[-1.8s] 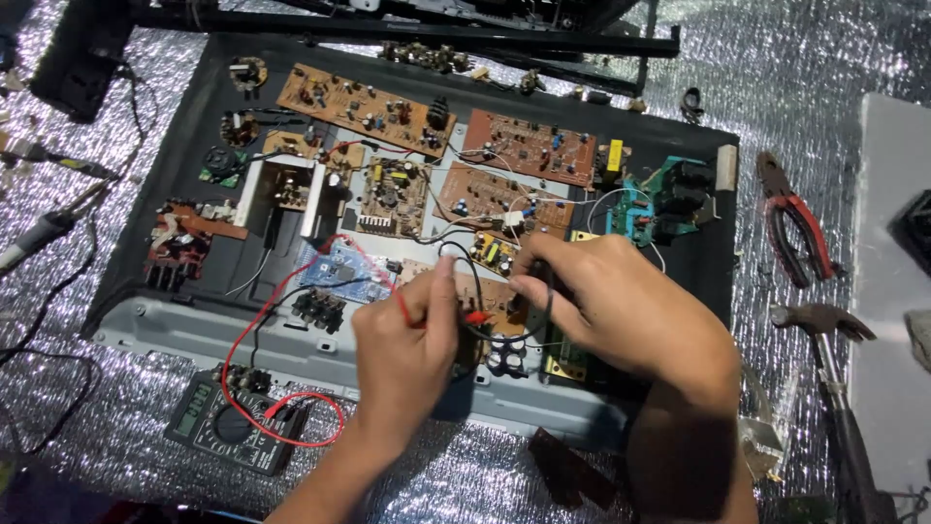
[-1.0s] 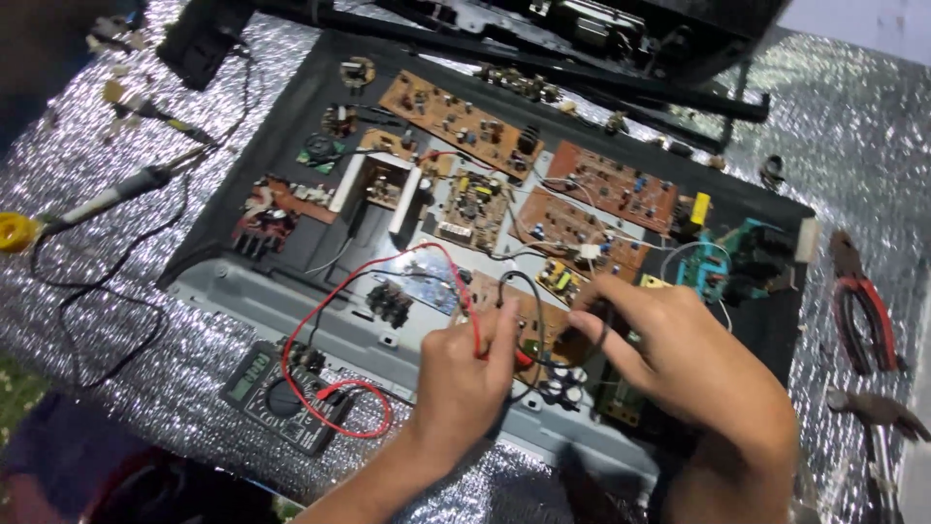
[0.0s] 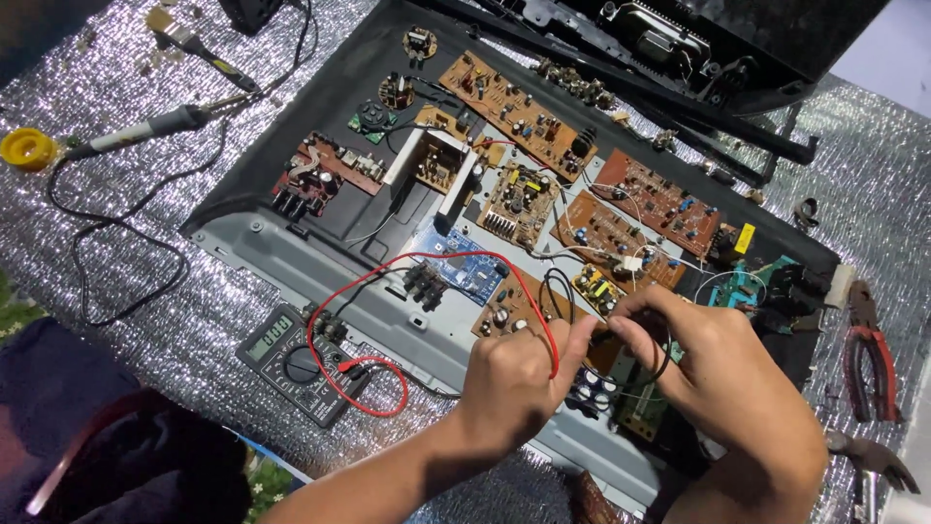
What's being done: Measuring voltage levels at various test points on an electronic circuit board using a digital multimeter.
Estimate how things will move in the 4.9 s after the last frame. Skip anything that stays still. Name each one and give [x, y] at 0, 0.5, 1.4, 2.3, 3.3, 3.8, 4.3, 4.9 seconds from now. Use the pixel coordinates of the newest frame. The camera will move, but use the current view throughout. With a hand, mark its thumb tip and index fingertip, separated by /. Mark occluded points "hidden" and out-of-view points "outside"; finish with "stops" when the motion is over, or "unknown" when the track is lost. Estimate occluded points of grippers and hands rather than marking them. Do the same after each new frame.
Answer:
red multimeter probe: hidden hidden hidden hidden [475, 343] [478, 333] [486, 332] [415, 295]
black multimeter probe: [623, 325] [617, 327] [613, 332] [600, 335] [574, 313] [554, 323] [533, 328] [587, 295]
left hand: [588, 327]/[563, 365] [580, 328]/[565, 366] [581, 340]/[560, 379] [549, 325]/[532, 376] [460, 309]/[463, 361] [464, 298]/[471, 346] [472, 296]/[473, 345] [393, 251]/[409, 302]
right hand: [617, 331]/[618, 326] [612, 332]/[615, 327] [609, 332]/[613, 329] [601, 337]/[603, 334] [590, 317]/[588, 305] [567, 323]/[565, 315] [538, 325]/[536, 321] [609, 316]/[600, 294]

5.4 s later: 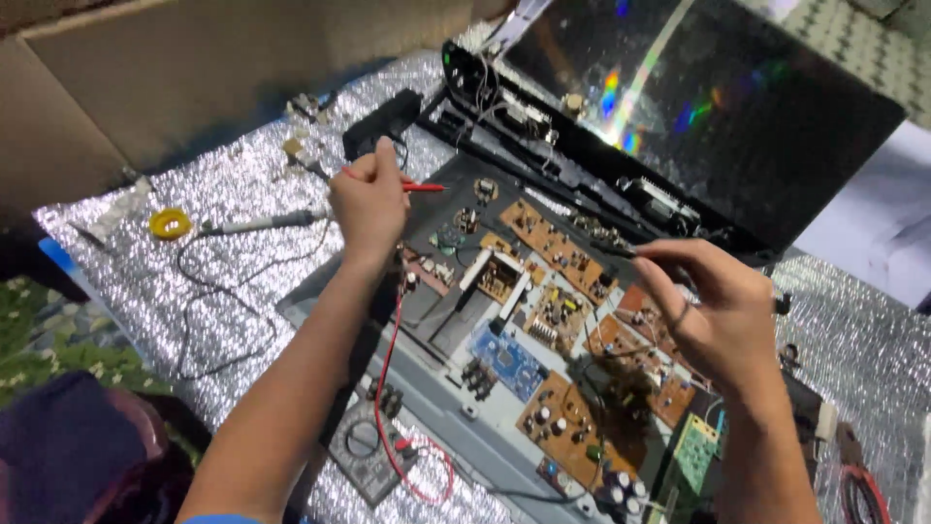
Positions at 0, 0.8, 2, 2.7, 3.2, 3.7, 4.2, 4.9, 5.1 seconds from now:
red multimeter probe: [416, 188] [442, 170] [463, 173] [476, 185] [477, 184] [478, 185] [479, 186] hidden hidden
black multimeter probe: [623, 250] [523, 192] [530, 171] [527, 187] stops
left hand: [384, 142]/[407, 194] [420, 142]/[430, 170] [441, 145]/[451, 176] [461, 155]/[465, 184] [461, 154]/[466, 185] [463, 157]/[465, 186] [466, 157]/[468, 185] [471, 148]/[471, 176] [471, 149]/[473, 175]
right hand: [638, 267]/[636, 257] [508, 197]/[499, 184] [515, 167]/[521, 157] [507, 183]/[506, 178] stops

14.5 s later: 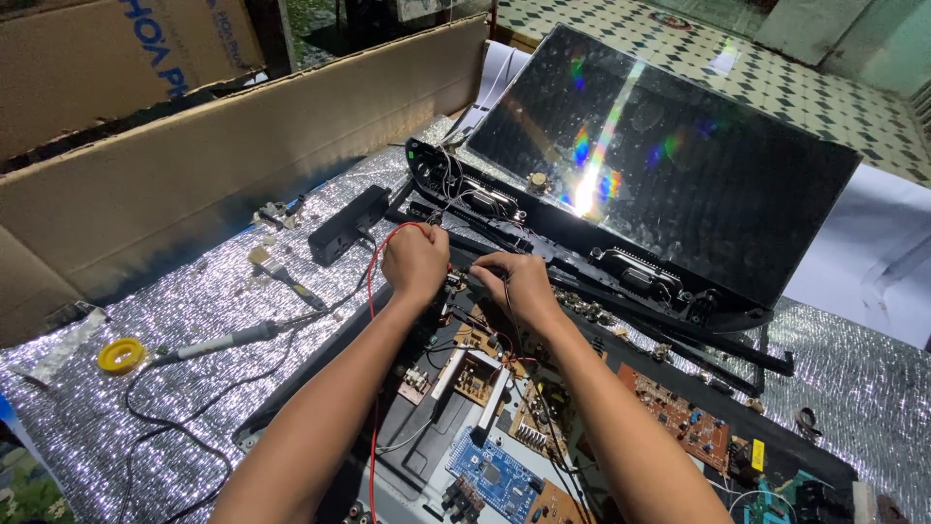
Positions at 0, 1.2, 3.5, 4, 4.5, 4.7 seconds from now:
red multimeter probe: hidden hidden [451, 261] [457, 260] [434, 273] [434, 271]
black multimeter probe: [495, 271] [498, 280] hidden hidden hidden [514, 192]
left hand: [435, 235]/[441, 254] [427, 234]/[436, 260] [433, 224]/[429, 247] [445, 231]/[436, 248] [414, 240]/[428, 264] [406, 228]/[414, 263]
right hand: [475, 266]/[471, 263] [493, 297]/[500, 280] unknown

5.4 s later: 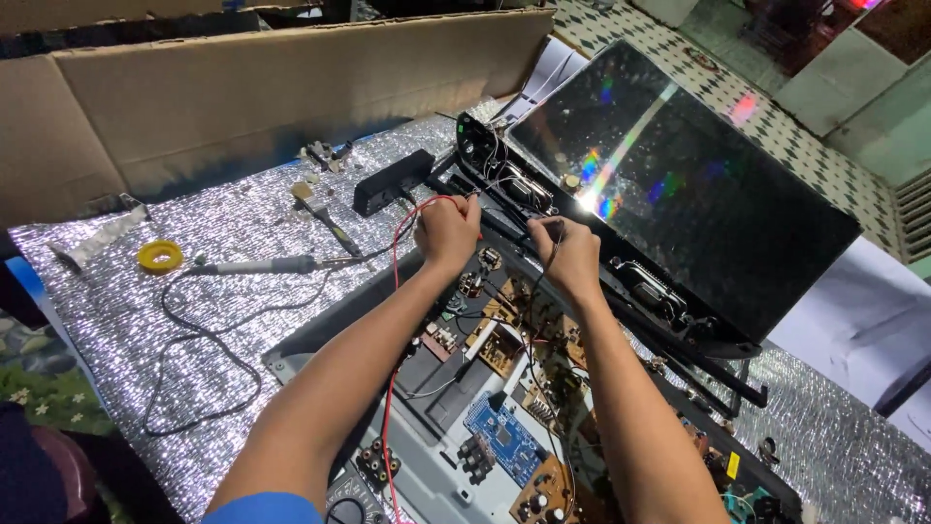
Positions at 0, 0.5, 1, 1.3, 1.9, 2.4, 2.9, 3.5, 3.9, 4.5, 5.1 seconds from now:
red multimeter probe: [479, 236] [476, 239] [456, 256] [441, 245] [451, 259] [448, 257] [444, 264] stops
black multimeter probe: [544, 233] [540, 236] [510, 246] [502, 245] [497, 249] [494, 248] [482, 254] [478, 255] [477, 260] stops
left hand: [476, 203]/[476, 226] [475, 207]/[472, 234] [455, 224]/[452, 252] [444, 228]/[440, 256] [447, 219]/[442, 250] [453, 227]/[445, 248] [448, 235]/[438, 254] [453, 238]/[442, 257] [450, 242]/[439, 259] [459, 253]/[447, 265] [459, 254]/[447, 269]
right hand: [527, 225]/[529, 224] [523, 222]/[522, 223] [493, 232]/[496, 238] [486, 236]/[490, 241] [483, 240]/[488, 247] [476, 237]/[482, 243] [466, 244]/[473, 252] [464, 248]/[474, 254] [463, 250]/[473, 254] [469, 251]/[475, 256] [472, 253]/[475, 257]

